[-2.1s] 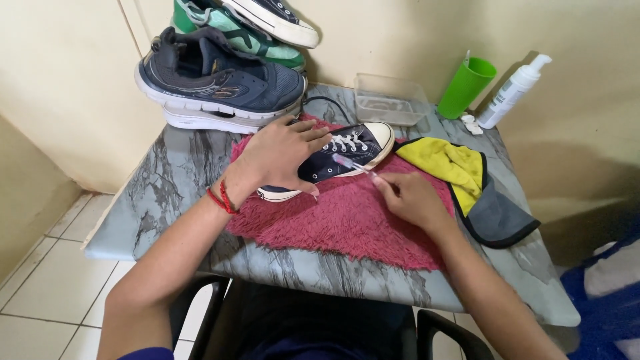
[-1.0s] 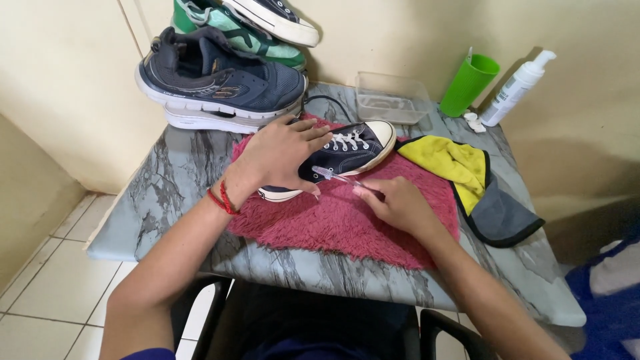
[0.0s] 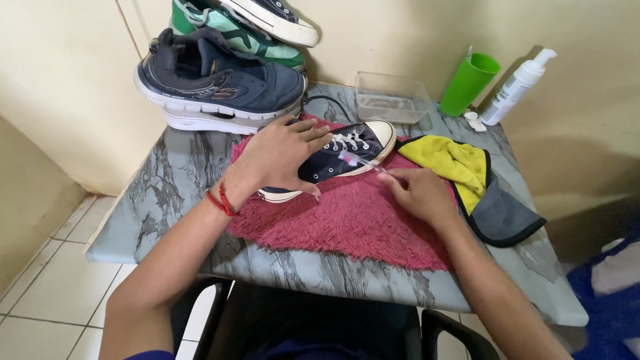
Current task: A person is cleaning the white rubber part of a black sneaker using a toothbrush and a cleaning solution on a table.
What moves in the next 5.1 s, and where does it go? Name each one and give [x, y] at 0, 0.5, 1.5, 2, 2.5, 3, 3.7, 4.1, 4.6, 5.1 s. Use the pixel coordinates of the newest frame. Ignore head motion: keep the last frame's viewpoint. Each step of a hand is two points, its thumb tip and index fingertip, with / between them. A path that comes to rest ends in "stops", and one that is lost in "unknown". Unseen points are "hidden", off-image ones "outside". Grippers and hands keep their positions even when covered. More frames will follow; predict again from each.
pink and clear toothbrush: [373, 166] [382, 164] [384, 162] [386, 161] [386, 163] [386, 162] [369, 174] [364, 178] [368, 166] [373, 163]
right hand: [381, 179]/[379, 176] [392, 177]/[390, 175] [395, 176]/[393, 175] [394, 175]/[394, 173] [396, 175]/[392, 177] [395, 176]/[392, 179] [377, 183]/[375, 185] [370, 190]/[365, 189] [374, 177]/[377, 178] [380, 174]/[383, 172]

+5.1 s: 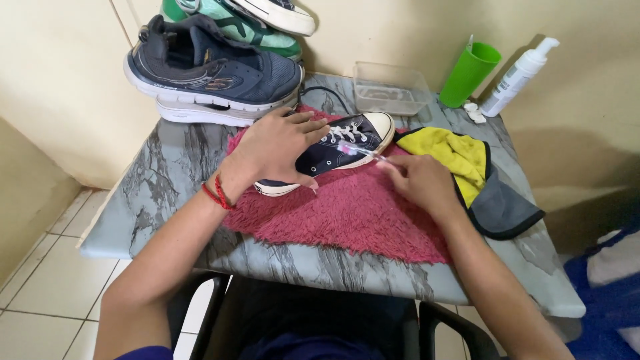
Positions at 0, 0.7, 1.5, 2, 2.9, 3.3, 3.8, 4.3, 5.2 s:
pink and clear toothbrush: [372, 154] [384, 162] [391, 159] [386, 162] [378, 164] [377, 162] [368, 159] [365, 158] [374, 153]
right hand: [379, 166]/[382, 163] [391, 172]/[390, 169] [401, 171]/[399, 170] [392, 173]/[392, 173] [385, 177]/[385, 183] [382, 176]/[386, 184] [375, 175]/[376, 173] [379, 167]/[373, 167] [386, 162]/[385, 166]

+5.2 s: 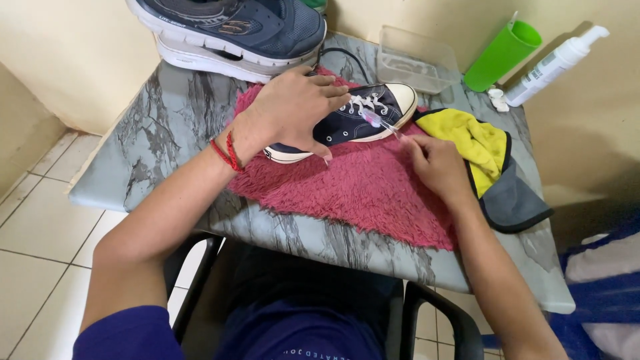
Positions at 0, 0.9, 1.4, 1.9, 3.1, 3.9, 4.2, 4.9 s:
right hand: [404, 140]/[401, 145] [409, 136]/[405, 136] [407, 138]/[399, 137] [409, 141]/[401, 141] [407, 141]/[396, 142] [396, 142]/[385, 143] [409, 144]/[399, 144] [409, 150]/[398, 151]

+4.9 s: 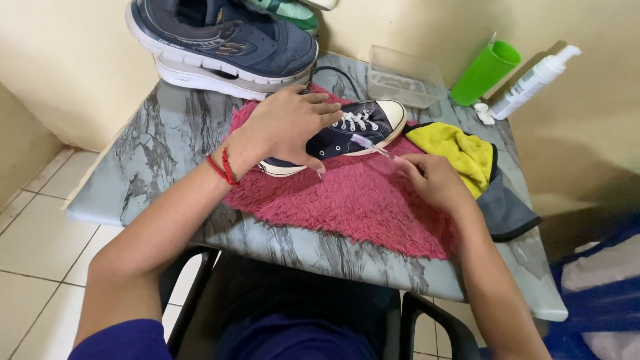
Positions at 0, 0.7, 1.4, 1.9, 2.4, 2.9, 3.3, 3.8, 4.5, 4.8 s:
pink and clear toothbrush: [384, 152] [372, 154] [361, 156] [355, 161] [360, 161] [355, 163] [360, 160] [363, 161] [376, 147] [349, 163]
right hand: [401, 162]/[390, 163] [387, 164]/[379, 170] [371, 165]/[361, 167] [363, 170]/[355, 175] [373, 171]/[363, 172] [365, 173]/[358, 172] [369, 170]/[361, 169] [374, 171]/[365, 172] [391, 159]/[383, 158] [359, 171]/[351, 169]

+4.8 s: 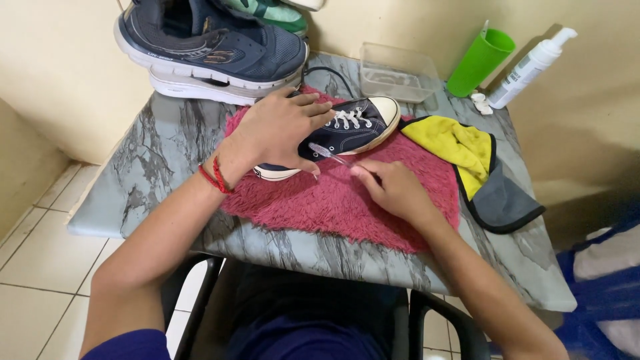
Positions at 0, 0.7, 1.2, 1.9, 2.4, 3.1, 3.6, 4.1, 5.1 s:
pink and clear toothbrush: [343, 162] [376, 144] [383, 142] [370, 156] [376, 152] [381, 151] [381, 153] [375, 152] [381, 142]
left hand: [319, 175]/[331, 117] [318, 174]/[331, 117] [318, 174]/[331, 117] [318, 173]/[332, 117] [319, 173]/[332, 116] [318, 173]/[332, 116] [321, 173]/[334, 119] [282, 115]/[341, 76] [270, 47]/[306, 68]
right hand: [353, 170]/[346, 169] [389, 153]/[380, 154] [395, 152]/[387, 150] [381, 164]/[375, 168] [383, 167]/[377, 161] [387, 166]/[382, 168] [390, 167]/[381, 169] [385, 165]/[375, 161] [387, 152]/[380, 151]

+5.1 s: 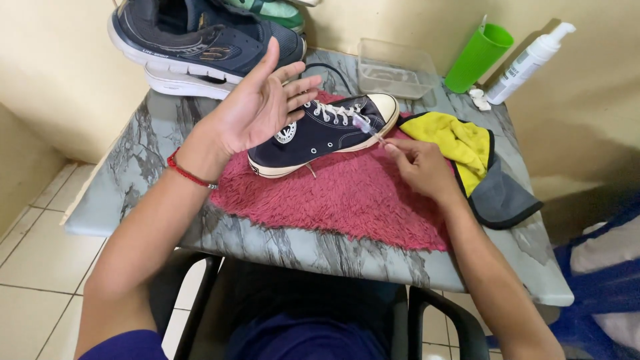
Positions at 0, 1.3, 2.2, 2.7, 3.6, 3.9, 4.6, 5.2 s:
pink and clear toothbrush: [380, 138] [389, 135] [397, 131] [394, 131] [385, 138] [382, 132] [364, 140] [367, 144]
left hand: [268, 43]/[304, 64] [261, 46]/[311, 63] [266, 48]/[310, 61] [266, 50]/[310, 61] [271, 54]/[311, 62] stops
right hand: [387, 148]/[380, 147] [400, 147]/[392, 142] [410, 144]/[403, 139] [406, 143]/[401, 139] [393, 150]/[386, 147] [390, 143]/[386, 140] [373, 150]/[367, 142] [374, 156]/[368, 152]

